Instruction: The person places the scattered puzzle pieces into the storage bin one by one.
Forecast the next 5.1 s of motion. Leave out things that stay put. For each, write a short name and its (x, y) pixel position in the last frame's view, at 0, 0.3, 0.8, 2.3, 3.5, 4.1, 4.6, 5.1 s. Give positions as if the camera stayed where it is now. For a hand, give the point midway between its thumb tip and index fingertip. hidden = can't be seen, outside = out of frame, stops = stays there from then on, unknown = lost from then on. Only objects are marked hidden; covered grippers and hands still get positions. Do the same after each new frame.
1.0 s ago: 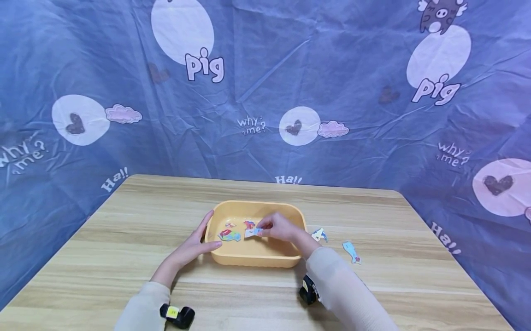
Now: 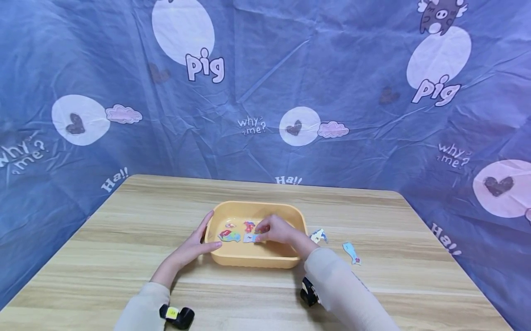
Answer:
right hand: (259, 239) (260, 235) (265, 224) (340, 229) (357, 248) (360, 248) (358, 250) (356, 250)

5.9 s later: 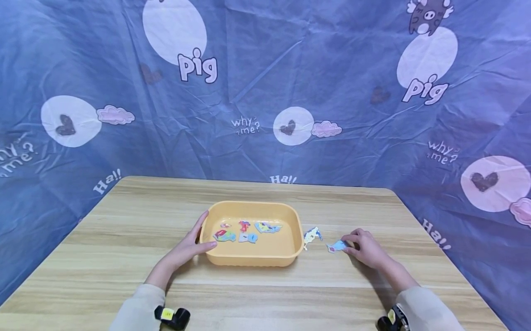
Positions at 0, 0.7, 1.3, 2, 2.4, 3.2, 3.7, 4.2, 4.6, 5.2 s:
long light blue fish puzzle piece: (338, 246) (337, 244) (333, 223) (311, 208) (297, 204) (271, 214) (266, 221) (266, 227) (267, 232) (267, 235)
right hand: (350, 247) (351, 245) (347, 227) (324, 212) (310, 209) (283, 219) (277, 225) (276, 232) (278, 236) (282, 237)

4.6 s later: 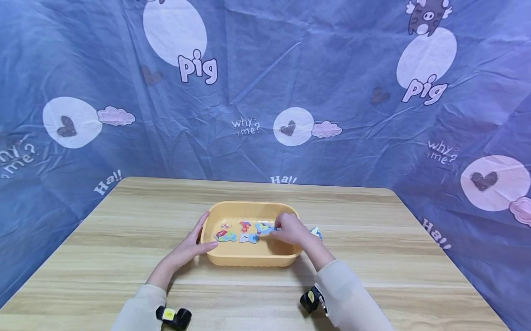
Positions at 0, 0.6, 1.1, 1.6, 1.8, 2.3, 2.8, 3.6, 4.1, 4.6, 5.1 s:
right hand: (279, 236) (282, 237) (282, 240) (283, 241) (284, 239) (286, 230) (300, 214) (324, 230) (325, 235) (324, 236) (329, 240)

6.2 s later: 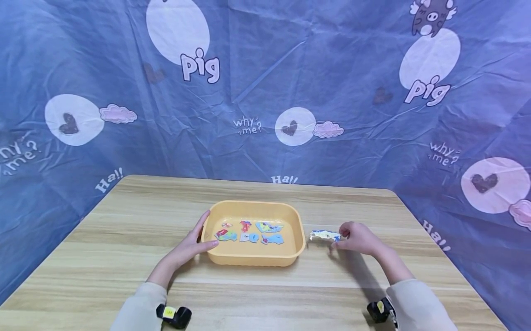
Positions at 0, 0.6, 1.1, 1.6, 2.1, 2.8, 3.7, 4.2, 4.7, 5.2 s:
white and yellow fish puzzle piece: (325, 235) (327, 221) (317, 211) (298, 204) (284, 198) (261, 205) (239, 222) (234, 232) (232, 239) (230, 243)
right hand: (343, 244) (345, 230) (334, 220) (315, 212) (301, 206) (276, 213) (254, 228) (248, 238) (247, 245) (245, 248)

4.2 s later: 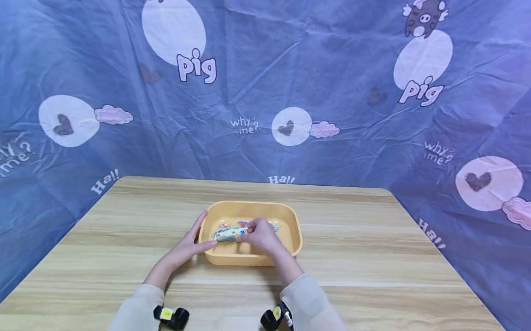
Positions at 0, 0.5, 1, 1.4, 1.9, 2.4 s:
white and yellow fish puzzle piece: (231, 233) (229, 239) (227, 243) (226, 246) (225, 248) (228, 249)
right hand: (245, 238) (244, 245) (242, 248) (241, 251) (240, 254) (249, 239)

